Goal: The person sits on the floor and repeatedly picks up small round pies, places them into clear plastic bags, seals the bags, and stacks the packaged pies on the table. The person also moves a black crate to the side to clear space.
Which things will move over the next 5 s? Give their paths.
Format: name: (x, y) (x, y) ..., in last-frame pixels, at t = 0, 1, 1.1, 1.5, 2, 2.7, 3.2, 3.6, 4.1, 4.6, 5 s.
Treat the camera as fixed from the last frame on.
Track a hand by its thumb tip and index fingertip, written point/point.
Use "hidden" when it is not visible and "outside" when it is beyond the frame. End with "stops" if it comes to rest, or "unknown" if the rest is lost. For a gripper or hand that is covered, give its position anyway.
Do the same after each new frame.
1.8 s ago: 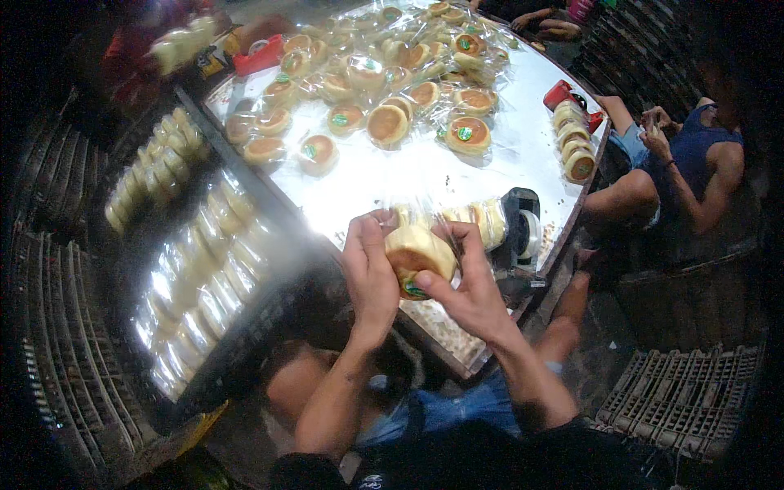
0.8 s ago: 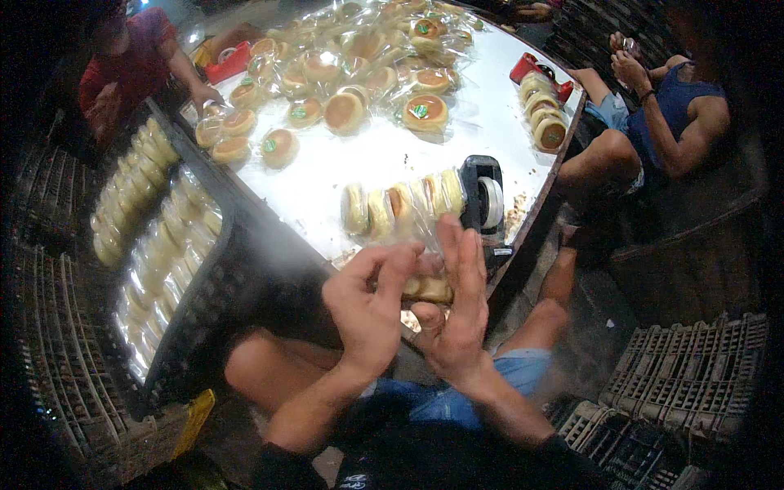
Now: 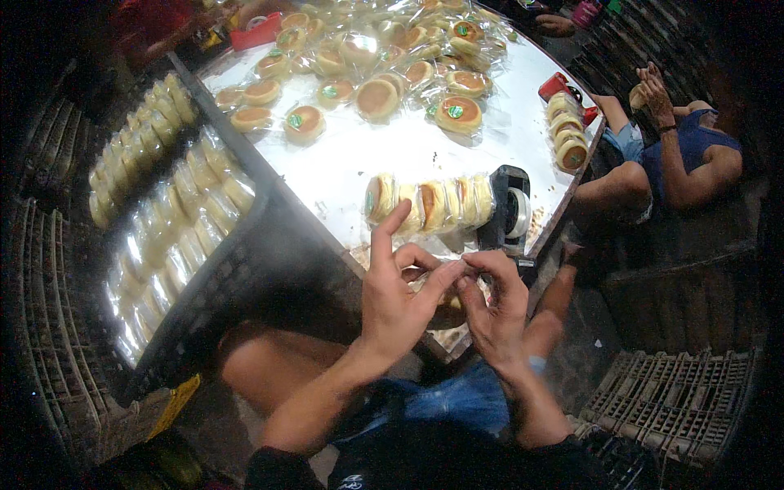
bagged round pie: (446, 306) (436, 276) (430, 276) (425, 279) (433, 289) (364, 202) stops
bagged round pie: (376, 99) (376, 99) (376, 99) (376, 99) (376, 99) (376, 99) (416, 132) (409, 247) (400, 351) (400, 351) (411, 326)
left hand: (458, 268)/(403, 207) (413, 245)/(402, 243) (413, 245)/(402, 243) (412, 243)/(398, 242) (432, 249)/(410, 237) (372, 178)/(347, 174) (333, 163)/(323, 161) (385, 209)/(401, 207) (358, 100)/(350, 95) (338, 128)/(339, 114) (336, 156)/(342, 147)
right hand: (460, 286)/(462, 266) (519, 244)/(540, 226) (522, 244)/(528, 244) (522, 261)/(515, 274) (441, 264)/(444, 236) (398, 119)/(410, 119) (449, 118)/(450, 112) (430, 336)/(452, 289) (423, 417)/(413, 393) (400, 347)/(411, 347) (395, 351)/(402, 340)

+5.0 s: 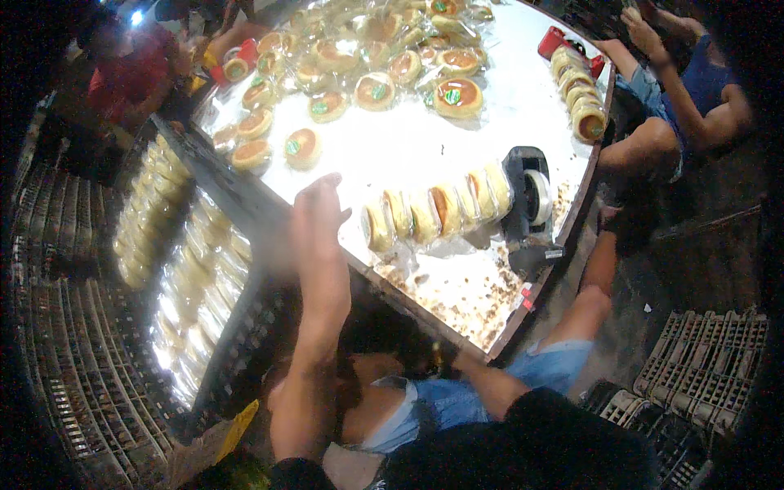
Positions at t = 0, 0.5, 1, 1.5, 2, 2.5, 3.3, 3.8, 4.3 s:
bagged round pie: (450, 326) (457, 264) (505, 312) (503, 310) (464, 299) (423, 280) (449, 293) (468, 244) (457, 273)
left hand: (324, 192)/(333, 176) (385, 206)/(406, 200) (468, 257)/(464, 258) (494, 268)/(494, 261) (444, 265)/(436, 267) (386, 222)/(392, 230) (454, 265)/(387, 201) (463, 260)/(450, 255) (437, 241)/(420, 241)
right hand: (443, 346)/(449, 334) (475, 286)/(492, 257) (588, 286)/(581, 279) (541, 305)/(568, 278) (475, 272)/(491, 246) (426, 268)/(446, 235) (475, 275)/(472, 262) (486, 250)/(493, 249) (547, 232)/(545, 239)

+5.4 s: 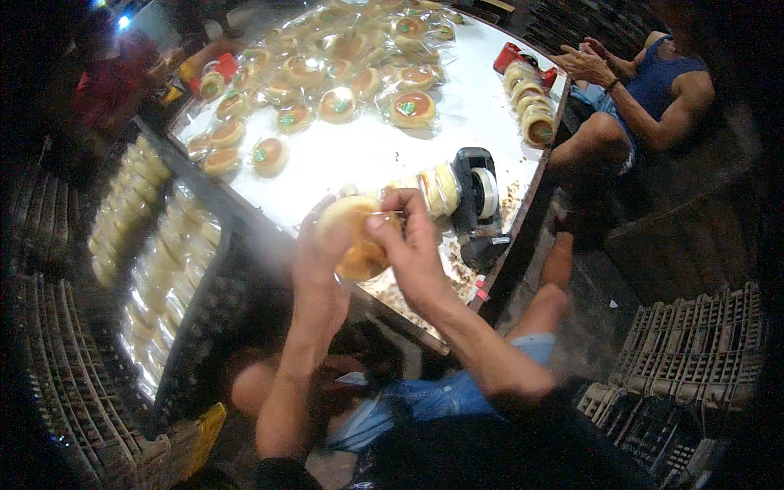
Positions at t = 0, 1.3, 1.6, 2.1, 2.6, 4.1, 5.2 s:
row of bagged pies: (423, 196) (105, 178) (156, 203) hidden hidden (139, 220) hidden
row of bagged pies: (533, 113) (533, 113) (533, 113) (533, 113) (529, 127) (82, 292) hidden
left hand: (340, 228)/(326, 203) (130, 190)/(110, 146) (172, 227)/(156, 189) (345, 67)/(332, 22) (516, 131)/(535, 103) (86, 310)/(81, 267) (311, 56)/(328, 8)
right hand: (375, 229)/(379, 218) (155, 153)/(120, 130) (175, 193)/(146, 187) (361, 265)/(337, 211) (551, 273)/(549, 247) (100, 151)/(105, 103) (686, 340)/(709, 341)

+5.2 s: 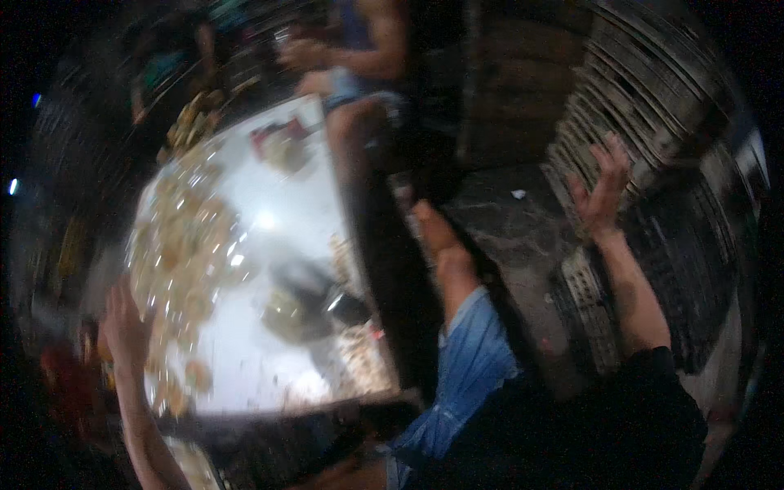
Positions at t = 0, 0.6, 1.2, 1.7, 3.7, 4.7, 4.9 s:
empty black plastic crate: (668, 282) (667, 275) (696, 265) (135, 138) (179, 487) outside outside
bagged round pie: (230, 264) (230, 264) (230, 264) (230, 264) (230, 264) (243, 281) (250, 291)
left hand: (146, 311)/(123, 278) (318, 260)/(312, 206) (257, 357)/(232, 318) (305, 476)/(292, 462) outside (260, 352)/(229, 345) (244, 365)/(195, 357)
right hand: (567, 174)/(589, 146) (699, 240)/(715, 243) unknown

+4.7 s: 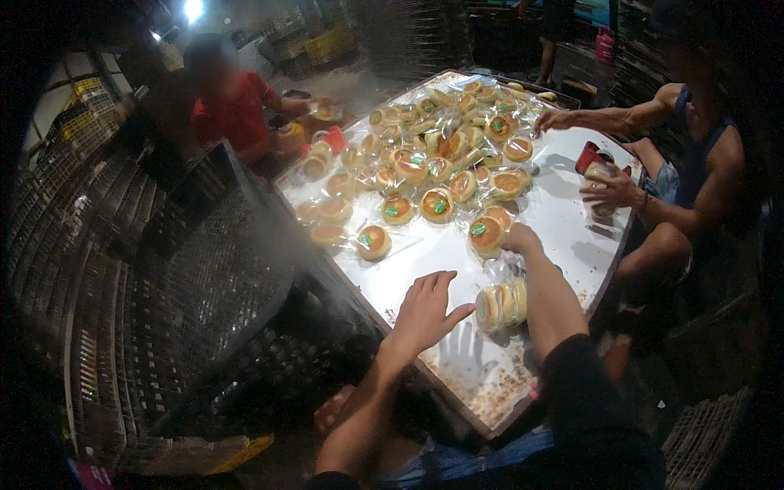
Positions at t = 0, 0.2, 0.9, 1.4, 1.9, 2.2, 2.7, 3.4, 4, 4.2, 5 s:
bagged round pie: (486, 233) (489, 249) (500, 332) (500, 382) (472, 354) (496, 356) (495, 389) (500, 341) (482, 346) (472, 345) (467, 383)
left hand: (467, 308)/(448, 272) (438, 297)/(415, 247) (464, 293)/(476, 298) (468, 330)/(478, 331) (481, 354)/(440, 319) (477, 334)/(482, 333) (498, 355)/(483, 314) (504, 334)/(494, 334) (473, 322)/(458, 322) (466, 317)/(447, 322) (468, 345)/(454, 338)
right hand: (495, 241)/(510, 235) (462, 242)/(462, 236) (509, 338)/(543, 306) (558, 348)/(554, 347) (542, 327)/(536, 317) (505, 354)/(518, 335) (511, 362)/(513, 352) (515, 331)/(520, 330) (560, 325)/(562, 331) (563, 314)/(564, 322) (473, 359)/(474, 342)

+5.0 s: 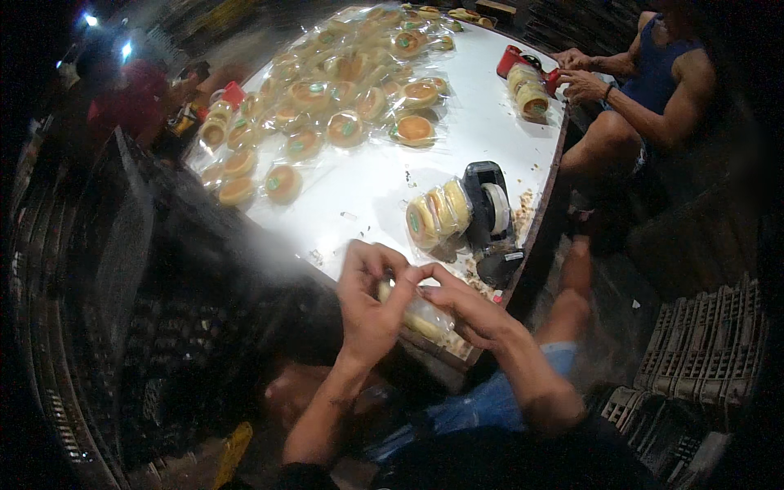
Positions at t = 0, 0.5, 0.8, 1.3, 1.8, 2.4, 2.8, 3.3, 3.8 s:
bagged round pie: (416, 312) (409, 222) stops
bagged round pie: (415, 130) (415, 130) (416, 133) (359, 214) (445, 294) (449, 289) (447, 305) (416, 294) (417, 306)
left hand: (404, 265)/(384, 261) (423, 217)/(392, 220) (377, 210)/(365, 208) (377, 223)/(346, 202) (419, 241)/(418, 237) (382, 240)/(384, 249) (400, 258)/(366, 244) (391, 257)/(389, 254) (404, 269)/(350, 223)
right hand: (417, 282)/(414, 263) (467, 152)/(474, 142) (428, 132)/(441, 141) (388, 194)/(403, 147) (468, 256)/(468, 251) (492, 255)/(485, 242) (495, 249)/(484, 247) (407, 290)/(410, 258) (428, 284)/(424, 267)

